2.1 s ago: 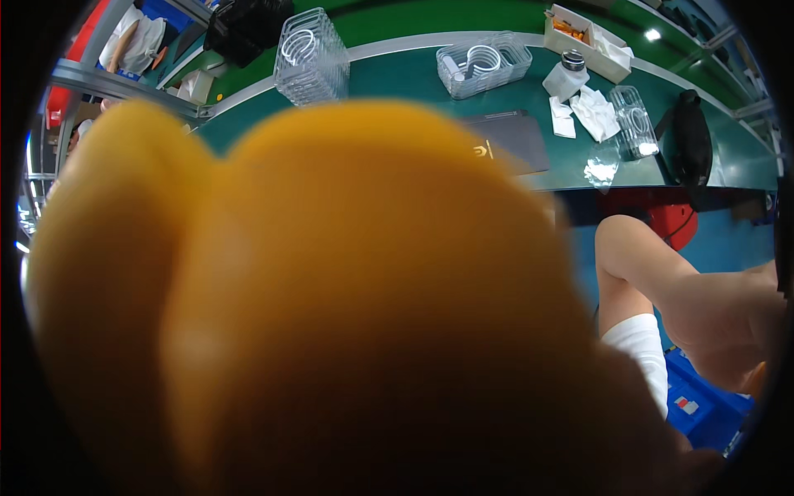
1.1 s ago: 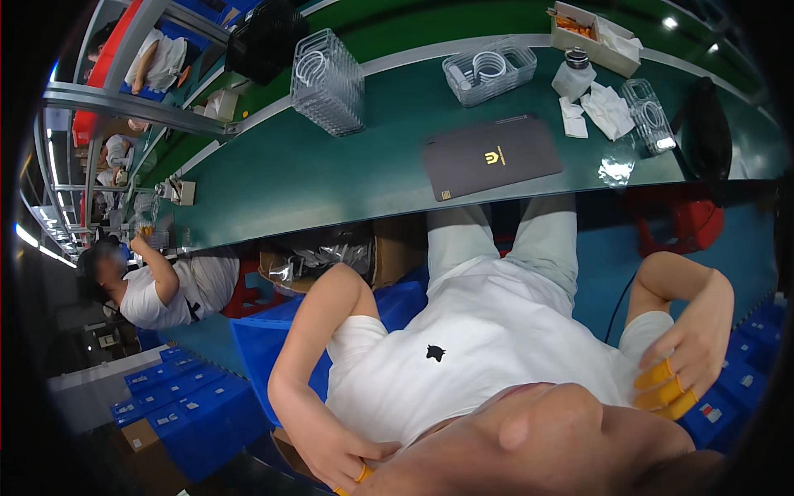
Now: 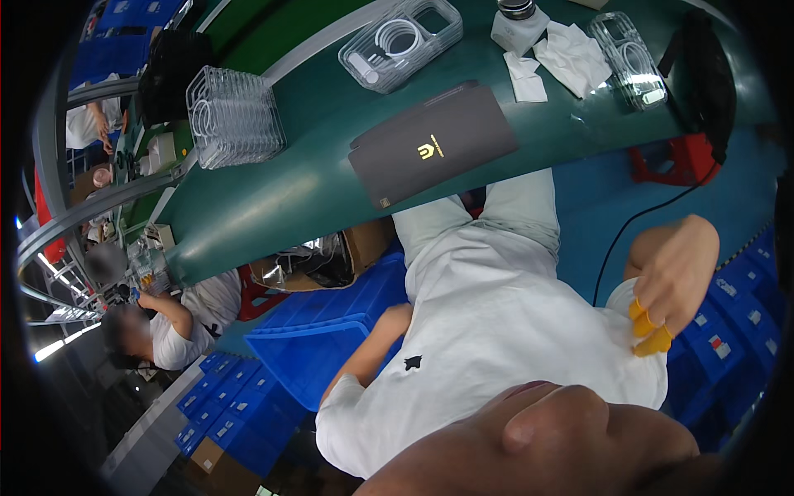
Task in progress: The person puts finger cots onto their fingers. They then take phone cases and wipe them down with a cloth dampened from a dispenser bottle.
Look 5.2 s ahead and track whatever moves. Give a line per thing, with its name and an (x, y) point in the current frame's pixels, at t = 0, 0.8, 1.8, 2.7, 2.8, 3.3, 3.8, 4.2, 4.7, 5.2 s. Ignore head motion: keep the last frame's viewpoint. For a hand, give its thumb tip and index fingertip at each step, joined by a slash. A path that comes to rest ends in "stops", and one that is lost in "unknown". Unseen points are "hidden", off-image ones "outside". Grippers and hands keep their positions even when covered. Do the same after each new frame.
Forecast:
white dispenser bottle with metal top: (519, 25) (519, 25) (510, 19) (514, 17) (518, 16) (526, 8) (522, 9) (520, 10) (506, 10) (494, 19)
left hand: (407, 320)/(407, 314) (410, 303)/(412, 301) (532, 54)/outside (520, 41)/(498, 8) (524, 42)/(499, 11) (530, 33)/(504, 10) (519, 34)/(499, 8) (519, 37)/(497, 12) (509, 32)/(488, 14) (401, 71)/(351, 20)
right hand: (661, 330)/(652, 317) (551, 70)/(553, 54) (513, 30)/outside (503, 20)/outside (509, 25)/outside (521, 15)/outside (519, 11)/outside (518, 13)/outside (495, 13)/outside (547, 24)/outside

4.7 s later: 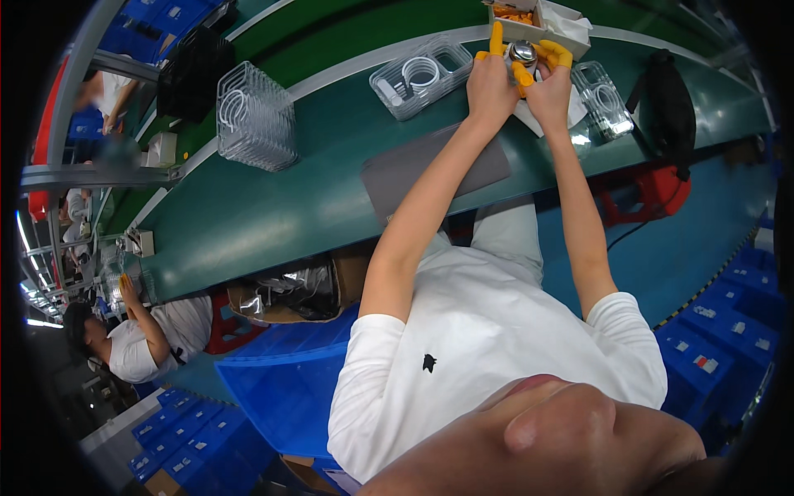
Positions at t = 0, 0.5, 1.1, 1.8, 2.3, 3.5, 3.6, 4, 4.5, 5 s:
clear phone case with white ring: (421, 73) (421, 73) (422, 93) (440, 174) (445, 172) (445, 169) stops
small white wiping cloth: (527, 118) (527, 118) (525, 113) (553, 95) (543, 55) (547, 95) (549, 92) (547, 68) (547, 59) (543, 60)
crumpled white cloth: (558, 93) (558, 93) (558, 93) (547, 110) (542, 102) stops
left hand: (518, 83)/(503, 66) (432, 98)/(404, 45) (430, 139)/(381, 76) (432, 209)/(398, 153) (435, 210)/(394, 156) (434, 205)/(393, 155) (435, 204)/(394, 154) (439, 199)/(397, 153) (439, 199)/(396, 153) unknown
right hand: (511, 65)/(539, 44) (550, 77)/(559, 55) (532, 109)/(531, 96) (566, 96)/(563, 82) (532, 44)/(543, 39) (555, 112)/(551, 100) (559, 108)/(555, 96) (552, 61)/(550, 49) (541, 59)/(545, 48) (541, 59)/(541, 50)

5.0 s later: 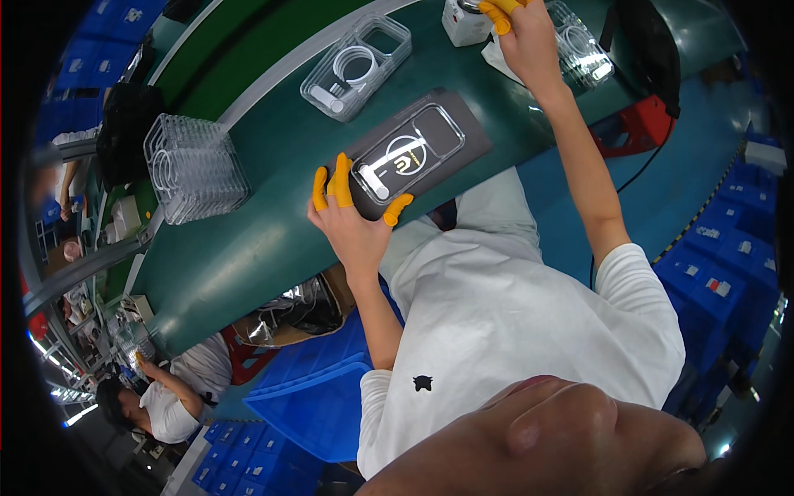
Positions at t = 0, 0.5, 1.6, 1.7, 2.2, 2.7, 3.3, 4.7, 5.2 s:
small white wiping cloth: (494, 12) hidden (398, 189) (418, 175) (427, 139) (445, 155) (398, 183) (380, 170) (390, 143)
right hand: (491, 10)/outside (497, 9)/outside (431, 176)/(403, 184) (448, 159)/(422, 165) (458, 129)/(451, 127) (467, 136)/(456, 134) (437, 159)/(409, 167) (409, 154)/(379, 162) (424, 146)/(396, 141)

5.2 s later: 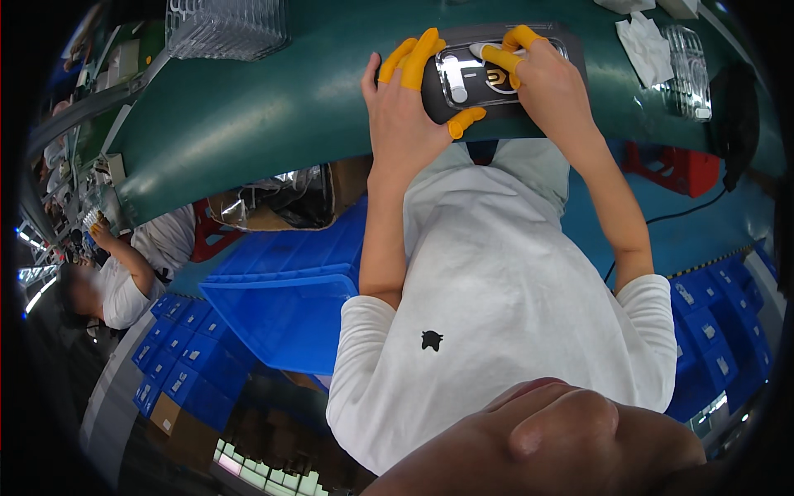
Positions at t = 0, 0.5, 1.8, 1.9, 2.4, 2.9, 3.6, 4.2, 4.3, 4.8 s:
small white wiping cloth: (480, 51) (632, 60) hidden hidden (453, 112) (450, 104) (473, 52) (441, 92) (434, 70) (514, 30)
left hand: (479, 112)/(437, 39) (467, 120)/(460, 93) (469, 115)/(417, 44) (468, 121)/(420, 51) (469, 116)/(433, 42) (476, 116)/(431, 41) (478, 114)/(431, 43) (477, 115)/(432, 39) (476, 112)/(432, 35) (477, 111)/(440, 34)
right hand: (515, 72)/(490, 52) (634, 59)/(628, 35) outside outside (493, 135)/(472, 114) (493, 129)/(472, 102) (510, 88)/(502, 80) (488, 95)/(450, 89) (475, 86)/(458, 71) (515, 66)/(513, 49)

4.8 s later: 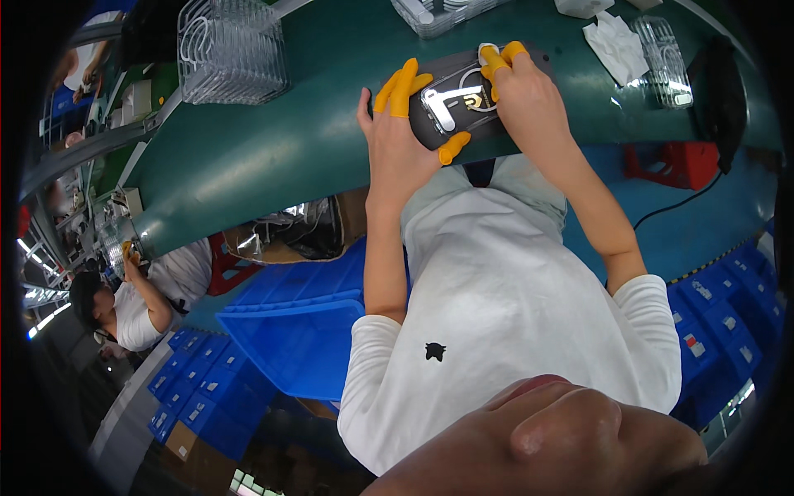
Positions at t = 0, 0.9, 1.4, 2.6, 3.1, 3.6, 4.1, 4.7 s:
clear phone case with white ring: (479, 91) (505, 93) (521, 99) (509, 115) (476, 122) (477, 133) (499, 161) (526, 121)
small white wiping cloth: (488, 53) (608, 129) (546, 155) (541, 116) (562, 109) (516, 161) (552, 140) (577, 105)
left hand: (463, 134)/(418, 67) (495, 145)/(427, 76) (508, 160)/(421, 84) (495, 172)/(415, 91) (476, 191)/(363, 115) (476, 199)/(373, 130) (483, 212)/(406, 140) (515, 180)/(432, 85)
right hand: (492, 87)/(489, 71) (623, 134)/(603, 119) (552, 133)/(530, 115) (562, 117)/(524, 98) (575, 111)/(552, 89) (522, 165)/(508, 146) (564, 150)/(547, 127) (576, 123)/(573, 98)

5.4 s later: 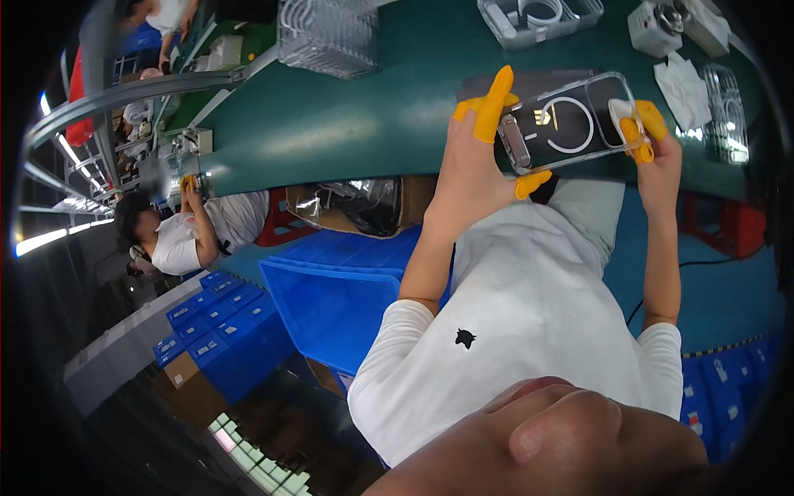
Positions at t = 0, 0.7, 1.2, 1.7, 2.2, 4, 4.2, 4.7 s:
clear phone case with white ring: (567, 123) (298, 5) (299, 6) (293, 9) (293, 9) hidden hidden hidden
clear phone case with white ring: (541, 14) (541, 14) (541, 14) (541, 14) (537, 7) (539, 127) stops
small white wiping cloth: (622, 118) (636, 93) (637, 95) (682, 26) (683, 27) (555, 128) (518, 144) (509, 141)
left hand: (538, 170)/(500, 71) (330, 18)/(275, 49) (332, 22)/(277, 53) (508, 50)/outside (537, 48)/outside (514, 159)/(490, 91) stops
right hand: (627, 129)/(625, 105) (643, 107)/(640, 84) (643, 106)/(642, 86) (691, 48)/(692, 25) (683, 37)/(679, 23) (585, 131)/(579, 127) (555, 149)/(547, 143) (548, 146)/(534, 139)

